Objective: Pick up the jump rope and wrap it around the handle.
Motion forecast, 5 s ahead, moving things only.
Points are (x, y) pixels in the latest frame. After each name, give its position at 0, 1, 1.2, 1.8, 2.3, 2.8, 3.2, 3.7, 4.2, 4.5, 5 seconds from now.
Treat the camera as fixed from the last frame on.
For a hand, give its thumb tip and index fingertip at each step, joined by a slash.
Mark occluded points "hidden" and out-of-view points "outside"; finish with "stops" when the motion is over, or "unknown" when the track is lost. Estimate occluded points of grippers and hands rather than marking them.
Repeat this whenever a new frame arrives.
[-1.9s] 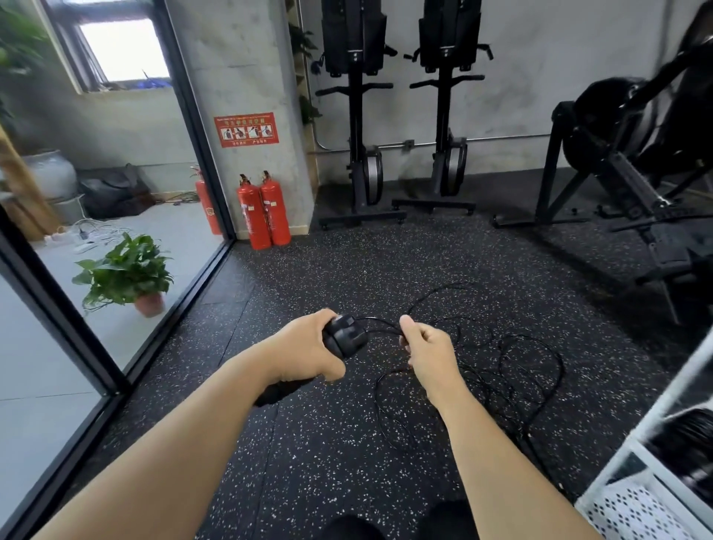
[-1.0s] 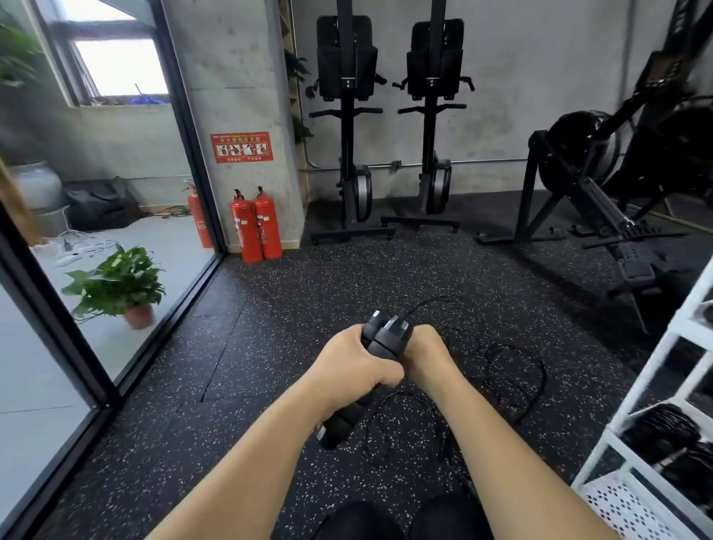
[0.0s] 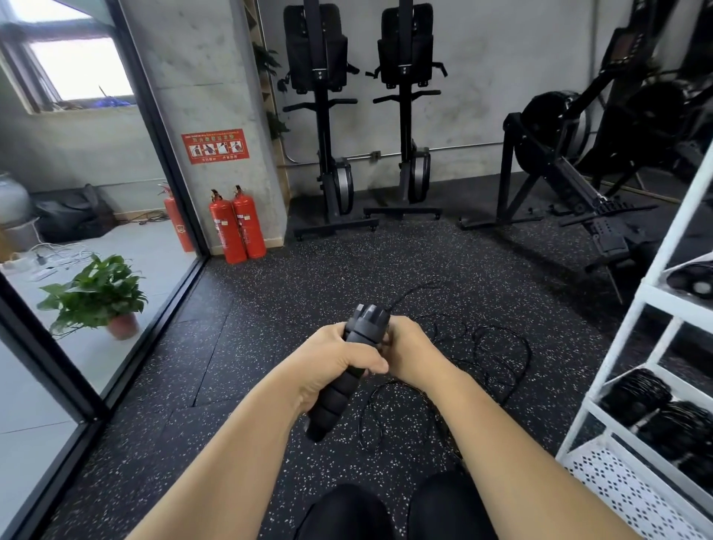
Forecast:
black jump rope with foam handles: (349, 370) (338, 339) (345, 343) (370, 326) (343, 325) (342, 350) (339, 347) (329, 339) (322, 339) (354, 358) (380, 378)
left hand: (383, 373)/(378, 351) (338, 350)/(325, 333) (340, 349)/(340, 327) (369, 346)/(366, 319) (357, 342)/(343, 336) (365, 366)/(345, 346) (360, 364)/(346, 347) (346, 350)/(329, 343) (338, 351)/(318, 345) (354, 367)/(350, 352) (373, 392)/(373, 373)
right hand: (376, 346)/(372, 339) (369, 300)/(405, 329) (348, 284)/(388, 304) (346, 280)/(356, 303) (352, 327)/(360, 334) (350, 334)/(350, 345) (350, 330)/(348, 340) (347, 335)/(360, 358) (353, 334)/(374, 352) (357, 337)/(379, 349) (357, 328)/(395, 345)

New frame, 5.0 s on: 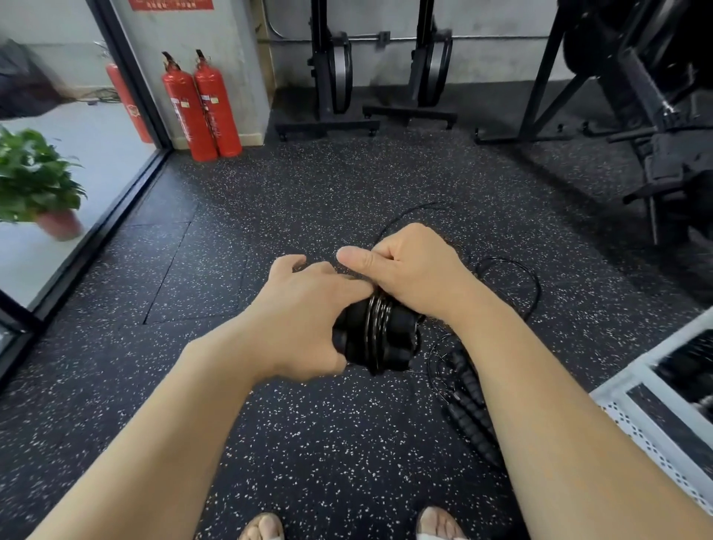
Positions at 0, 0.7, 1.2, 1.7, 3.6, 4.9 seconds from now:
black jump rope with foam handles: (368, 334) (341, 285) (287, 276) (241, 263) (344, 273) (245, 248)
left hand: (353, 353)/(357, 323) (342, 327)/(352, 272) (325, 301)/(306, 278) (268, 283)/(252, 265) (343, 322)/(330, 283) (261, 278)/(235, 278)
right hand: (334, 247)/(398, 282) (373, 280)/(363, 277) (361, 246)/(377, 288) (364, 246)/(391, 286) (370, 276)/(368, 266) (319, 227)/(341, 285)

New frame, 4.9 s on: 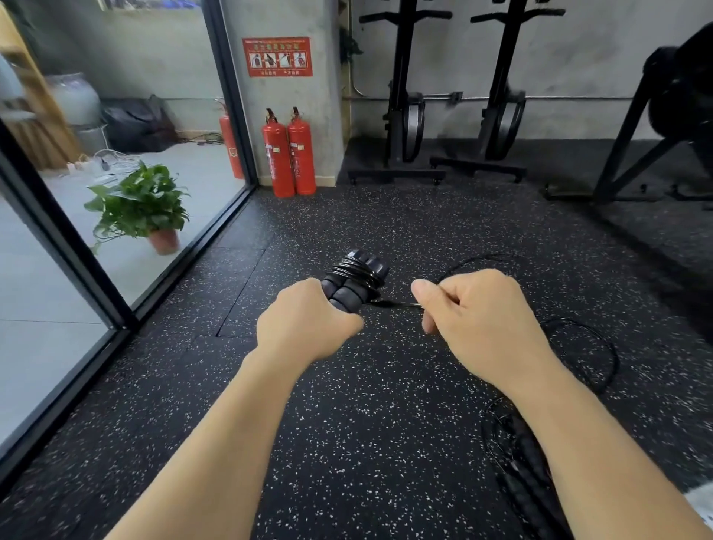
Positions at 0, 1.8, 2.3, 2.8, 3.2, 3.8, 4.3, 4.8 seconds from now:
black jump rope with foam handles: (349, 287) (432, 314) (343, 275) (342, 286) (363, 297) (461, 396) (468, 370) (433, 311)
left hand: (352, 314)/(332, 312) (429, 352)/(433, 294) (351, 311)/(338, 295) (356, 321)/(347, 312) (363, 323)/(341, 311) (430, 379)/(434, 367) (438, 386)/(462, 360) (425, 363)/(431, 317)
right hand: (420, 279)/(434, 332) (445, 335)/(450, 323) (415, 312)/(428, 359) (414, 302)/(436, 347) (415, 276)/(439, 323) (435, 290)/(497, 327) (436, 304)/(483, 343) (427, 335)/(436, 331)

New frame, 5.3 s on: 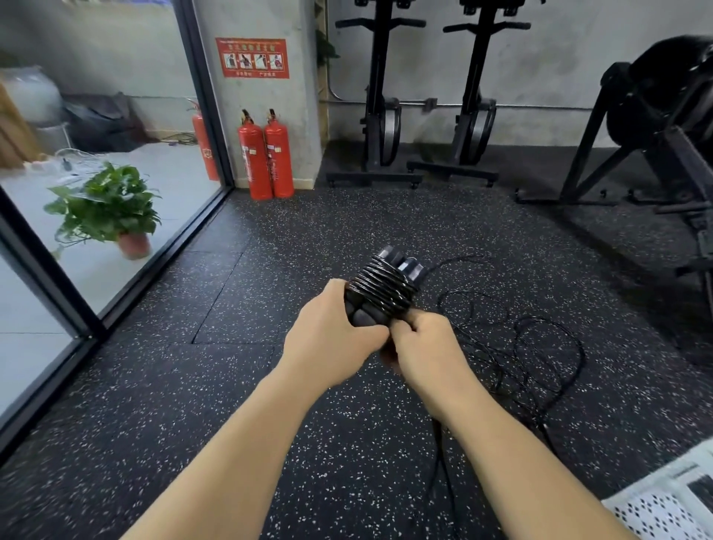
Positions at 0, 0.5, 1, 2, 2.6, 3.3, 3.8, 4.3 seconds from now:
black jump rope with foam handles: (379, 292) (385, 288) (388, 294) (374, 301) (368, 312) (454, 395) (454, 368) (413, 307)
left hand: (380, 326)/(362, 304) (383, 322)/(357, 284) (393, 334)/(360, 291) (385, 339)/(362, 337) (361, 339)/(337, 316) (406, 404)/(404, 377) (419, 406)/(436, 326) (405, 353)/(389, 304)
right hand: (387, 323)/(371, 334) (397, 323)/(384, 335) (379, 295)/(394, 333) (381, 293)/(363, 339) (383, 281)/(419, 327) (403, 306)/(462, 341) unknown

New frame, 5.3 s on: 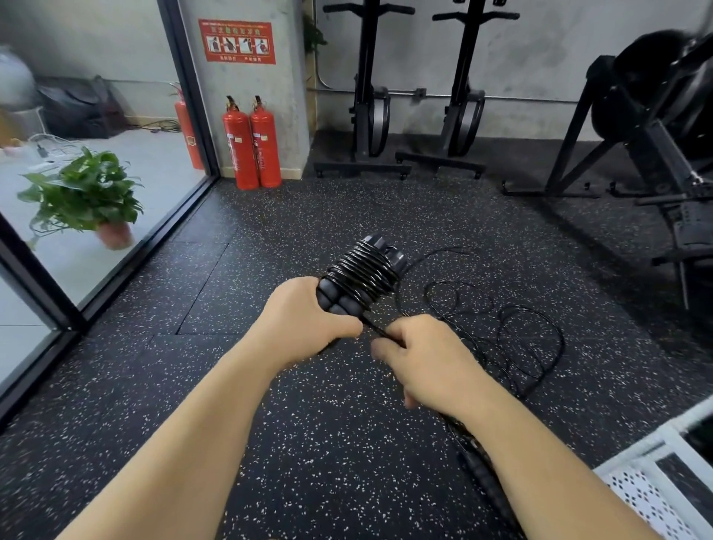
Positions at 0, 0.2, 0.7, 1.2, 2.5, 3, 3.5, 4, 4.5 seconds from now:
black jump rope with foam handles: (359, 278) (351, 281) (378, 310) (437, 377) (356, 267) (360, 263) (351, 261) (354, 264) (373, 268)
left hand: (355, 328)/(347, 321) (348, 325)/(331, 319) (360, 326)/(347, 310) (395, 397)/(387, 363) (341, 279)/(363, 289) (355, 271)/(377, 290) (344, 259)/(377, 281) (348, 262)/(387, 286) (387, 305)/(380, 310)
right hand: (373, 337)/(381, 362) (383, 341)/(392, 358) (386, 303)/(403, 325) (411, 316)/(421, 325) (385, 297)/(395, 321) (393, 287)/(381, 349) (408, 289)/(414, 265) (396, 294)/(384, 278) (386, 332)/(387, 331)

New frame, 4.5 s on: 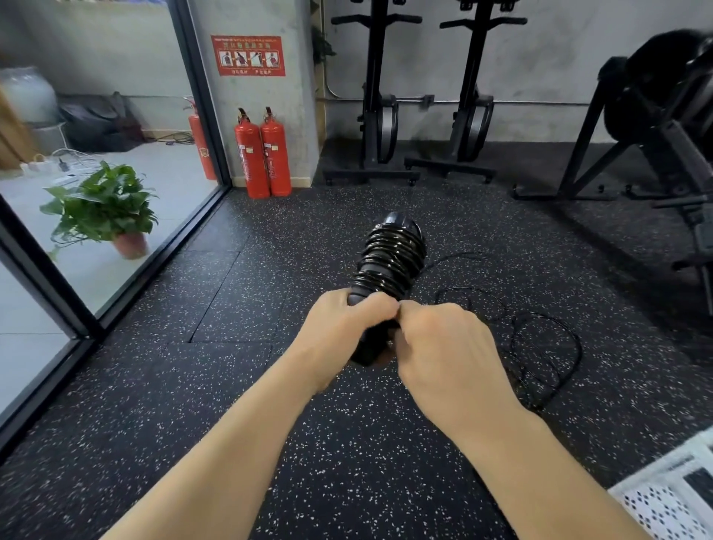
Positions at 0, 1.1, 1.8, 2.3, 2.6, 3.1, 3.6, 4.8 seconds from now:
black jump rope with foam handles: (384, 278) (376, 268) (371, 273) (369, 274) (380, 273) (386, 272) (396, 270) (376, 266)
left hand: (400, 316)/(392, 321) (376, 292)/(389, 306) (360, 306)/(368, 315) (360, 297)/(378, 324) (371, 295)/(387, 315) (381, 292)/(384, 316) (387, 299)/(388, 315) (360, 278)/(388, 297)
right hand: (399, 343)/(399, 343) (373, 323)/(380, 284) (358, 324)/(371, 302) (355, 324)/(365, 298) (370, 318)/(382, 298) (375, 309)/(391, 298) (394, 301)/(412, 303) (382, 316)/(394, 331)

